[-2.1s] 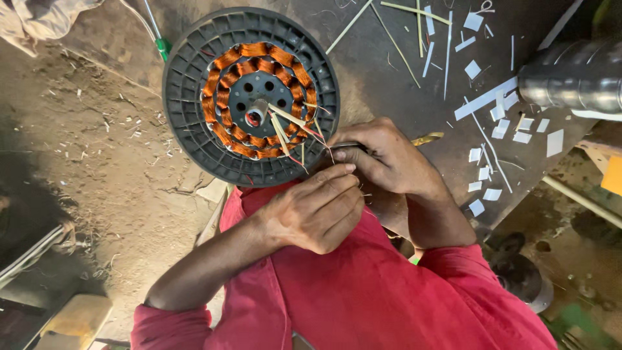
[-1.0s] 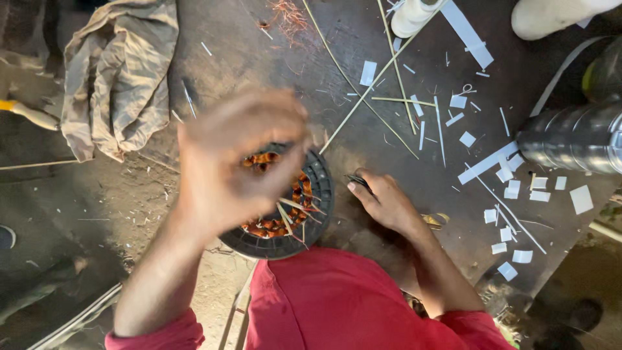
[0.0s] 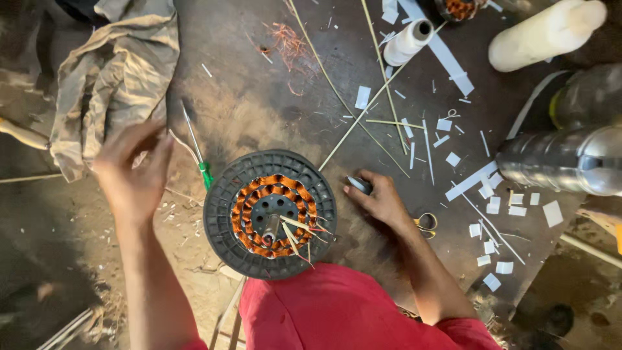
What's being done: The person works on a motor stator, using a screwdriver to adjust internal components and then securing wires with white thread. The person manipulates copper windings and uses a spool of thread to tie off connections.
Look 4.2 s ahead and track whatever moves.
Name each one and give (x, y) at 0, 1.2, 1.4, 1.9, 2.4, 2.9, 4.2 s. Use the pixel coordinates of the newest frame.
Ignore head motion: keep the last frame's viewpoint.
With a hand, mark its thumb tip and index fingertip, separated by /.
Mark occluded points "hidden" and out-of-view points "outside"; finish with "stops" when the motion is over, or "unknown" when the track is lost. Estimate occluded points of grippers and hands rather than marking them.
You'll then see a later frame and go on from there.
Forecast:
copper-wound motor stator: (274, 216) (274, 216) (274, 216) (274, 216) (274, 216) (274, 216) (280, 245)
small dark metal wire snips: (359, 184) (375, 175) (376, 175) (370, 177) (376, 169) (377, 173) hidden
left hand: (166, 146)/(160, 129) (265, 247)/(270, 248) (270, 248)/(274, 248) (276, 246)/(279, 241) (263, 251)/(262, 243) (229, 244)/(218, 233) (265, 279)/(275, 267)
right hand: (348, 190)/(356, 189) (358, 186)/(358, 178) (357, 186)/(357, 178) (352, 185)/(355, 180) (360, 177)/(360, 171) (364, 175)/(375, 168) (316, 216)/(321, 213)

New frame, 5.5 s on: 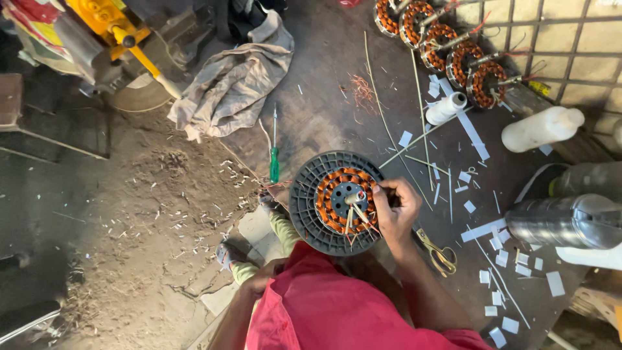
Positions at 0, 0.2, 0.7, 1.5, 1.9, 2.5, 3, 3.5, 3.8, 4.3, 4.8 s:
copper-wound motor stator: (347, 200) (346, 198) (345, 194) (340, 197) (337, 191) (343, 198) (338, 199) (340, 196) stops
left hand: (292, 279)/(301, 258) (296, 277)/(305, 260) (293, 280)/(297, 254) (252, 252)/(251, 247) (342, 238)/(344, 218) (328, 216)/(338, 208) (341, 220)/(339, 213) (333, 234)/(345, 221) (335, 230)/(345, 217) (336, 227)/(347, 218) (347, 233)/(346, 219)
right hand: (376, 186)/(379, 186) (376, 183)/(379, 185) (376, 176)/(379, 179) (368, 239)/(361, 212) (356, 227)/(359, 219) (346, 230)/(351, 217) (344, 228)/(347, 218) (350, 231)/(353, 222) (352, 230)/(354, 223) (352, 227)/(356, 219) (353, 232)/(359, 219)

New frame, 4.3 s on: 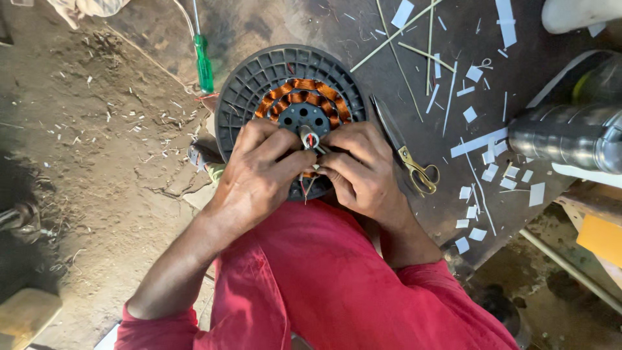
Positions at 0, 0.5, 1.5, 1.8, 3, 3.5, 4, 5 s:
copper-wound motor stator: (303, 126) (307, 126) (300, 124) (304, 133) (316, 128) (315, 123) (311, 117) (304, 133)
left hand: (298, 167)/(313, 157) (315, 175)/(312, 158) (309, 165)/(307, 154) (306, 165)/(310, 155) (323, 172)/(328, 159) (323, 171)/(335, 154) (325, 166)/(328, 148) (325, 184)/(330, 169)
right hand: (321, 166)/(326, 157) (322, 173)/(330, 157) (341, 164)/(331, 146) (326, 171)/(329, 151) (340, 163)/(344, 155) (344, 164)/(353, 153) (342, 163)/(348, 148) (337, 184)/(343, 177)

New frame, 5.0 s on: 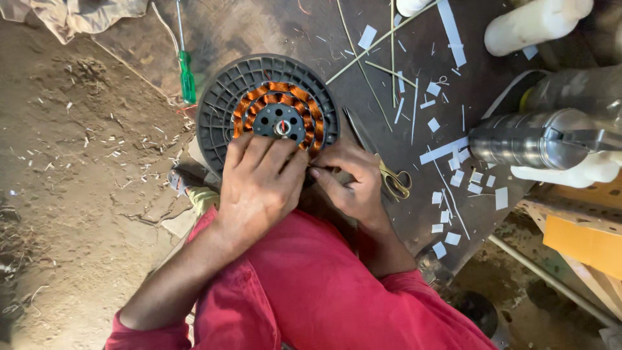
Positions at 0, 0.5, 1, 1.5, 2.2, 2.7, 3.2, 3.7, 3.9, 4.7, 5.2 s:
copper-wound motor stator: (278, 123) (281, 126) (288, 127) (292, 125) (291, 120) (291, 122) (291, 123) (298, 130) (302, 128) (294, 128) (290, 122)
left hand: (300, 171)/(304, 154) (290, 158)/(292, 148) (284, 160)/(296, 142) (293, 181)/(312, 159) (301, 175)/(317, 154) (292, 171)/(309, 151) (298, 174)/(313, 149) (297, 183)/(292, 148) (287, 185)/(276, 146) (298, 184)/(309, 170) (317, 180)/(319, 163)
right hand: (312, 174)/(318, 166) (299, 167)/(305, 154) (300, 172)/(309, 160) (317, 171)/(320, 165) (316, 173)/(317, 161) (320, 165)/(324, 157) (319, 166)/(324, 157) (323, 187)/(334, 155) (324, 189)/(338, 153) (329, 162)/(331, 155) (338, 156)/(342, 154)

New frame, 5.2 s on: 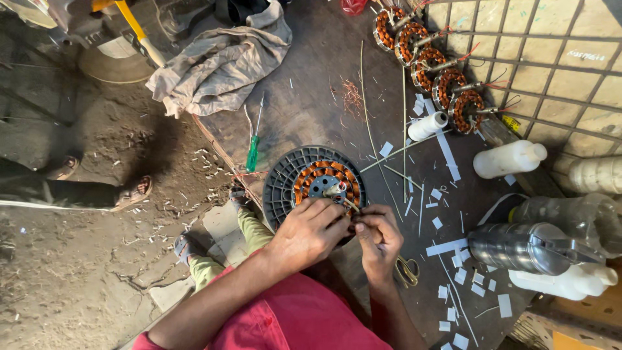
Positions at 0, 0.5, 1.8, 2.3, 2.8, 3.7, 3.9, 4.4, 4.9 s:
left hand: (341, 236)/(345, 222) (327, 222)/(339, 211) (321, 214)/(335, 204) (322, 223)/(341, 215) (329, 223)/(335, 218) (313, 201)/(314, 197) (312, 196)/(315, 192) (325, 214)/(311, 153) (314, 233)/(323, 161)
right hand: (356, 224)/(359, 224) (346, 222)/(352, 220) (342, 212)/(346, 207) (344, 216)/(345, 210) (342, 221)/(345, 212) (330, 213)/(332, 209) (320, 205)/(333, 205) (375, 192)/(377, 172) (361, 218)/(365, 191)

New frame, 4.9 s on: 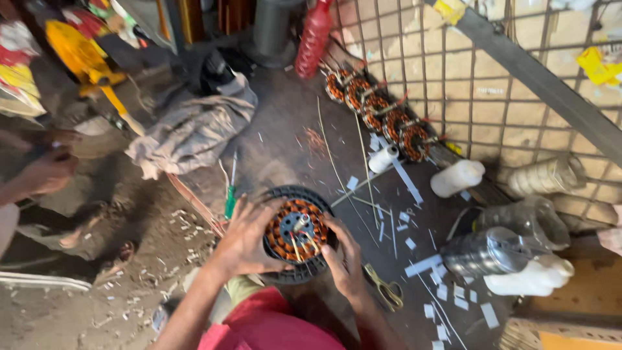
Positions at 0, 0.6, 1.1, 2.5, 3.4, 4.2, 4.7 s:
copper-wound motor stator: (295, 229) (295, 230) (296, 230) (305, 232) (308, 232) (302, 235) (307, 239)
left hand: (285, 267)/(282, 198) (292, 270)/(278, 202) (301, 242)/(299, 224) (305, 218)/(303, 222) (301, 215)/(301, 213) (298, 221)/(296, 223) (319, 233)/(315, 225)
right hand: (326, 245)/(327, 219) (314, 248)/(310, 243) (317, 253)/(315, 248) (316, 235)/(320, 243) (312, 238)/(319, 236) (310, 245)/(311, 234) (314, 245)/(311, 230)

